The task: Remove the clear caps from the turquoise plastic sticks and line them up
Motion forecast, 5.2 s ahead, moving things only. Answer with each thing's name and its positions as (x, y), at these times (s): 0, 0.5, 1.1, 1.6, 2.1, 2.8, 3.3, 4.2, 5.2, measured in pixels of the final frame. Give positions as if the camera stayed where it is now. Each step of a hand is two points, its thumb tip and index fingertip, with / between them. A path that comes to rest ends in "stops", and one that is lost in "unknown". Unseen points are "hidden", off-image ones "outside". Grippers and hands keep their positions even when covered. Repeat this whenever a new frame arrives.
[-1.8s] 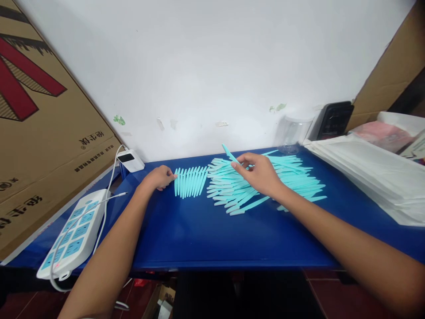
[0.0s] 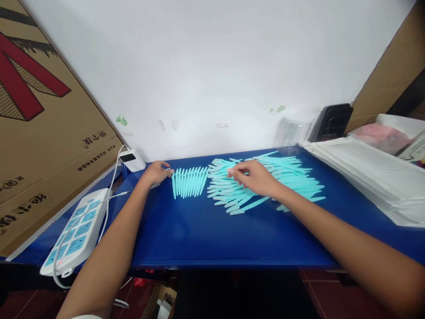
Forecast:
left hand: (178, 173)/(171, 169) (179, 166)/(174, 162) (199, 169)/(199, 165) (199, 169)/(200, 166) (200, 169)/(201, 167) (212, 176)/(212, 177) (217, 182)/(219, 181) (215, 180)/(214, 183) (195, 169)/(193, 174)
right hand: (227, 170)/(231, 182) (239, 171)/(233, 162) (240, 173)/(235, 168) (240, 174)/(237, 173) (241, 170)/(243, 174) (231, 174)/(237, 180) (227, 178)/(233, 181) (226, 180)/(228, 180) (233, 173)/(235, 176)

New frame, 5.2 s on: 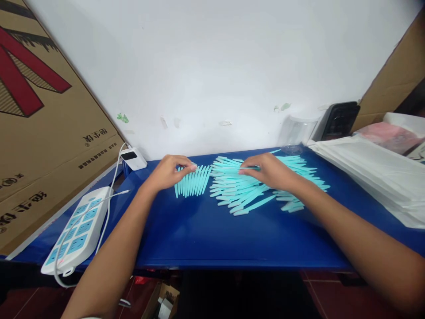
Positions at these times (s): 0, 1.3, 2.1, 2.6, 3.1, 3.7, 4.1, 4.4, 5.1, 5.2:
small bunch of turquoise sticks: (239, 170) (224, 164) (224, 180) (213, 180) (193, 178) (188, 180) (188, 182) hidden hidden hidden
turquoise plastic stick: hidden hidden hidden (233, 177) (235, 169) (235, 168) (235, 169) (228, 176) (237, 167) (237, 167)
left hand: (197, 168)/(196, 173) (222, 170)/(225, 176) (224, 173)/(223, 180) (216, 172)/(212, 178) (202, 174)/(189, 181) (196, 171)/(188, 178) (195, 166)/(190, 170) (215, 169)/(215, 172) (165, 164)/(164, 168) (160, 168)/(159, 170)
right hand: (237, 173)/(239, 176) (228, 169)/(226, 177) (221, 182)/(233, 194) (223, 180)/(229, 190) (229, 170)/(235, 182) (228, 171)/(235, 182) (229, 170)/(237, 183) (227, 179)/(231, 188) (236, 170)/(236, 178) (235, 170)/(235, 177)

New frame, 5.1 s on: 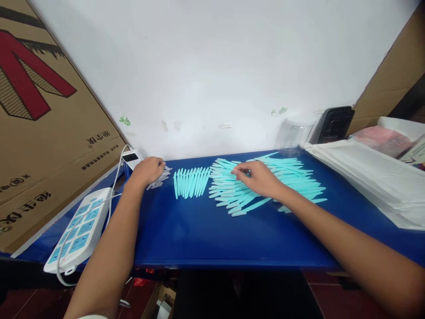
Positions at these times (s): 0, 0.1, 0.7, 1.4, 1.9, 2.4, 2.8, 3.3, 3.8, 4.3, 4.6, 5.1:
turquoise plastic stick: (236, 168) (236, 169) (223, 176) (187, 181) (185, 184) hidden hidden hidden hidden hidden hidden hidden
small bunch of turquoise sticks: hidden hidden hidden hidden hidden hidden hidden (237, 174) (235, 180) (228, 178) (226, 179) (225, 180)
left hand: (166, 165)/(164, 169) (161, 169)/(160, 172) (218, 169)/(217, 175) (186, 163)/(178, 172) (190, 170)/(181, 177) (190, 163)/(185, 171) (204, 168)/(200, 172) (207, 170)/(204, 174) (208, 172)/(205, 174) (220, 178)/(210, 187) (218, 174)/(210, 185) (216, 171)/(203, 186)
right hand: (234, 172)/(235, 180) (234, 171)/(234, 179) (221, 187)/(226, 187) (229, 173)/(232, 180) (231, 174)/(232, 180) (239, 175)/(241, 178) (238, 186)/(243, 185) (239, 174)/(242, 177) (240, 189)/(243, 182) (225, 186)/(247, 181) (224, 191)/(246, 188) (222, 195)/(237, 197)

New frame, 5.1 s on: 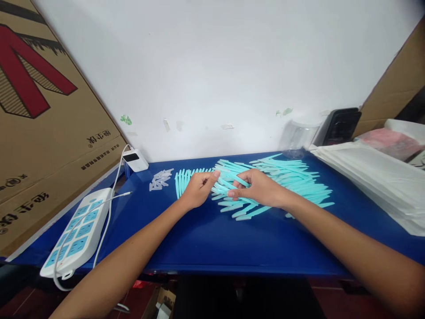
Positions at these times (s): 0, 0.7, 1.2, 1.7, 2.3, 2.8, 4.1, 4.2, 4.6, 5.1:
small bunch of turquoise sticks: (230, 182) (231, 181) (235, 176) (235, 176) (232, 183) (233, 179) (223, 178) (222, 178) (206, 180) (181, 181)
clear plastic cap: hidden hidden hidden hidden (219, 178) (184, 160) hidden hidden hidden hidden
left hand: (220, 172)/(207, 187) (224, 172)/(207, 187) (186, 160)/(173, 173) (170, 169)/(161, 175) (222, 178)/(220, 183) (183, 159)/(181, 164) (231, 178)/(224, 189) (232, 179)/(224, 190) (208, 173)/(199, 180) (187, 177)/(174, 178)
right hand: (227, 197)/(241, 199) (228, 194)/(239, 199) (235, 189)/(249, 190) (236, 187)/(247, 190) (232, 196)/(244, 197) (234, 192)/(247, 192) (224, 187)/(232, 190) (224, 188)/(233, 192) (228, 179)/(232, 182) (231, 173)/(238, 180)

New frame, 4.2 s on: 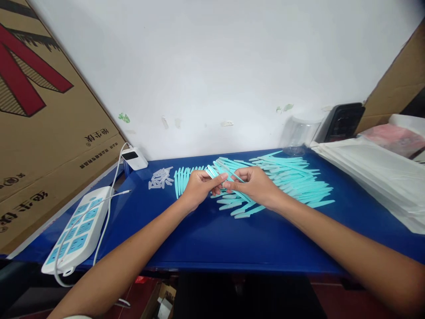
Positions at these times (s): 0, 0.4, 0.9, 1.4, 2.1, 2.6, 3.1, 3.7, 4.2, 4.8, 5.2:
small bunch of turquoise sticks: (220, 177) (204, 178) (179, 179) (180, 181) (181, 183) hidden hidden hidden hidden hidden hidden
turquoise plastic stick: (234, 175) (236, 170) (238, 168) (237, 170) (237, 172) (228, 178) (228, 175) (223, 179) (223, 181) (228, 176) (229, 172)
left hand: (229, 178)/(222, 189) (205, 172)/(197, 179) (185, 175)/(172, 177) (191, 176)/(178, 180) (190, 174)/(184, 173) (215, 169)/(212, 175) (218, 172)/(213, 181) (213, 168)/(210, 174) (215, 172)/(209, 177) (165, 166)/(160, 172) (205, 164)/(203, 170)
right hand: (221, 187)/(231, 191) (225, 178)/(230, 180) (229, 172)/(236, 179) (228, 174)/(235, 180) (227, 176)/(234, 182) (226, 179)/(230, 188) (228, 173)/(231, 188) (225, 185)/(231, 190) (224, 187)/(231, 192) (227, 181)/(236, 187) (227, 179)/(235, 184)

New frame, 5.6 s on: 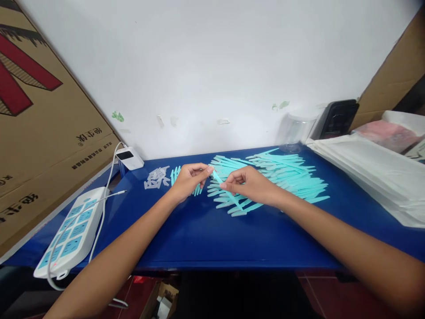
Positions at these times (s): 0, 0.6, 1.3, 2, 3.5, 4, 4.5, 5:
turquoise plastic stick: (220, 181) (187, 183) hidden hidden hidden hidden hidden hidden
bunch of turquoise sticks: hidden hidden (234, 177) (231, 173) (225, 172) (231, 163) (227, 170) (225, 172)
clear plastic caps: hidden hidden hidden hidden (205, 172) (182, 163) hidden hidden
left hand: (215, 169)/(212, 176) (189, 160)/(188, 168) (199, 166)/(197, 159) (210, 171)/(211, 167) (209, 163)/(202, 182) (185, 149)/(181, 168) (190, 150)/(186, 165) (202, 159)/(198, 172)
right hand: (218, 188)/(229, 194) (222, 181)/(231, 187) (235, 182)/(236, 179) (231, 174)/(237, 178) (224, 171)/(239, 178) (232, 160)/(238, 168) (230, 165)/(243, 175) (227, 171)/(242, 178)

